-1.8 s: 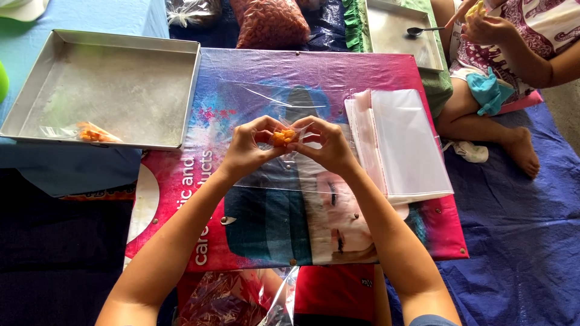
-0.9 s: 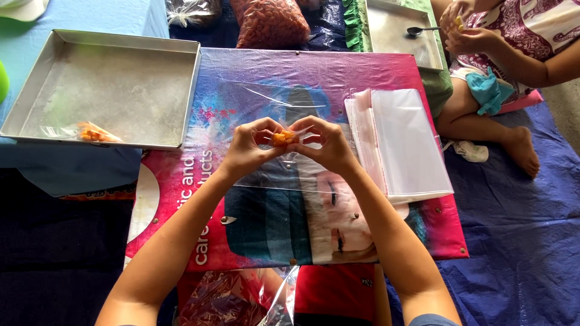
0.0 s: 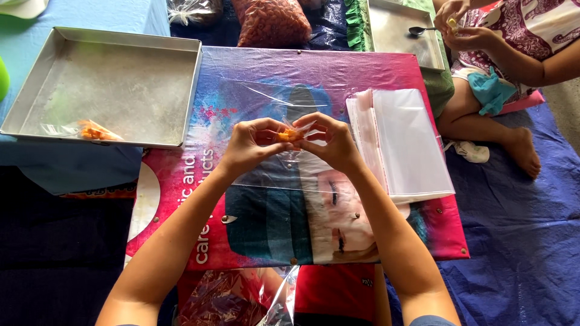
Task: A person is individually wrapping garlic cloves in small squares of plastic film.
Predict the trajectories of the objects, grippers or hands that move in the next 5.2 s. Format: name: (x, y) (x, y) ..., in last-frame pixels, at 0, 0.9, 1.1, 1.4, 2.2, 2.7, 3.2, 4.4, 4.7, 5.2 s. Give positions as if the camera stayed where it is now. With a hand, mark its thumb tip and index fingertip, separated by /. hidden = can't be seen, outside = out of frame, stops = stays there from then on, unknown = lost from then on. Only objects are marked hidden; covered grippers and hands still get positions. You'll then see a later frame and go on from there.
small clear packet of orange garlic pieces: (289, 135) (291, 138) (291, 137) (290, 138) (287, 142) (289, 143) (289, 146) (288, 151) (277, 135) (298, 155)
left hand: (294, 149)/(291, 130) (292, 143)/(288, 131) (291, 144)/(288, 131) (293, 141)/(286, 134) (290, 133)/(290, 131) (298, 149)/(299, 134) (296, 144)/(299, 134) (288, 138)/(299, 152) (288, 139)/(292, 133) (293, 137)/(305, 124)
right hand: (295, 143)/(296, 122) (295, 144)/(295, 120) (295, 144)/(295, 122) (294, 144)/(294, 120) (294, 138)/(294, 130) (297, 134)/(296, 129) (293, 134)/(294, 131) (300, 139)/(299, 138) (307, 131)/(307, 110) (303, 129)/(305, 117)

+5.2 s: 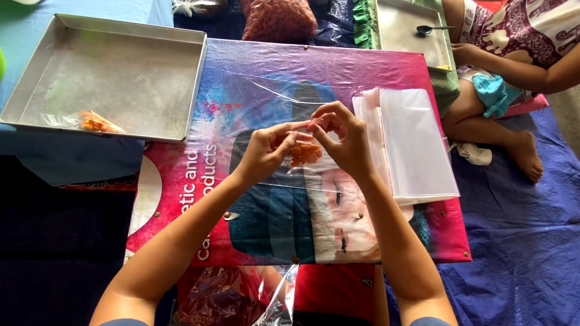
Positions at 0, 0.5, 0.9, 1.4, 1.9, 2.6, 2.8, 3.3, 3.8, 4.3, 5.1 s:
small clear packet of orange garlic pieces: (304, 152) (301, 159) (301, 159) (301, 163) (292, 146) (289, 142) (289, 142) (294, 141) (296, 141) (300, 143) (304, 145)
left hand: (300, 134)/(313, 121) (294, 133)/(307, 139) (300, 140)/(306, 146) (296, 142)/(310, 144) (278, 120)/(298, 119) (277, 116)/(297, 109) (279, 117)/(299, 108) (293, 125)/(301, 111) (294, 125)/(301, 125) (297, 134)/(301, 123) (300, 141)/(302, 128)
right hand: (310, 127)/(314, 114) (301, 131)/(299, 131) (304, 132)/(303, 135) (314, 128)/(314, 131) (399, 89)/(399, 85) (306, 134)/(315, 121) (305, 131)/(308, 114) (306, 133)/(308, 133) (305, 133)/(314, 109) (310, 133)/(313, 127) (314, 134)/(311, 127)

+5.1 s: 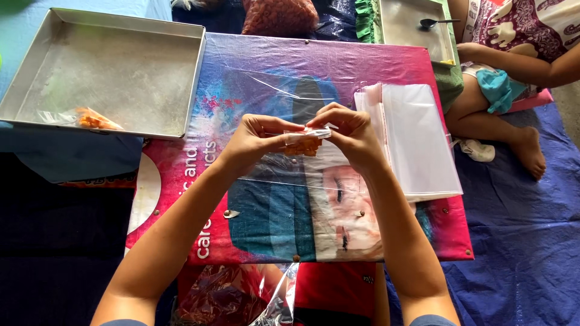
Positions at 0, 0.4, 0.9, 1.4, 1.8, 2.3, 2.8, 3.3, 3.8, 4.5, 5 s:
small clear packet of orange garlic pieces: (304, 142) (302, 138) (304, 135) (303, 128) (299, 129) (291, 132) (295, 131) (356, 107) (361, 112) (309, 157) (316, 165)
clear plastic film square: (291, 125) (291, 125) (291, 125) (291, 125) (291, 125) (291, 125) (291, 125) (291, 127) (277, 123) (274, 109) (273, 106)
left hand: (299, 138)/(301, 125) (295, 131)/(298, 121) (297, 141)/(296, 131) (293, 130)/(288, 100) (300, 140)/(298, 117) (287, 128)/(291, 129) (288, 133)/(291, 128) (292, 159)/(296, 128) (269, 134)/(286, 121) (295, 156)/(292, 145) (287, 136)/(287, 131)
right hand: (313, 131)/(310, 124) (322, 127)/(312, 128) (318, 132)/(311, 128) (311, 134)/(312, 113) (303, 145)/(306, 126) (386, 122)/(380, 115) (378, 102)/(381, 91) (344, 109)/(354, 89) (352, 117)/(357, 111) (315, 169)/(304, 145) (327, 171)/(310, 150)

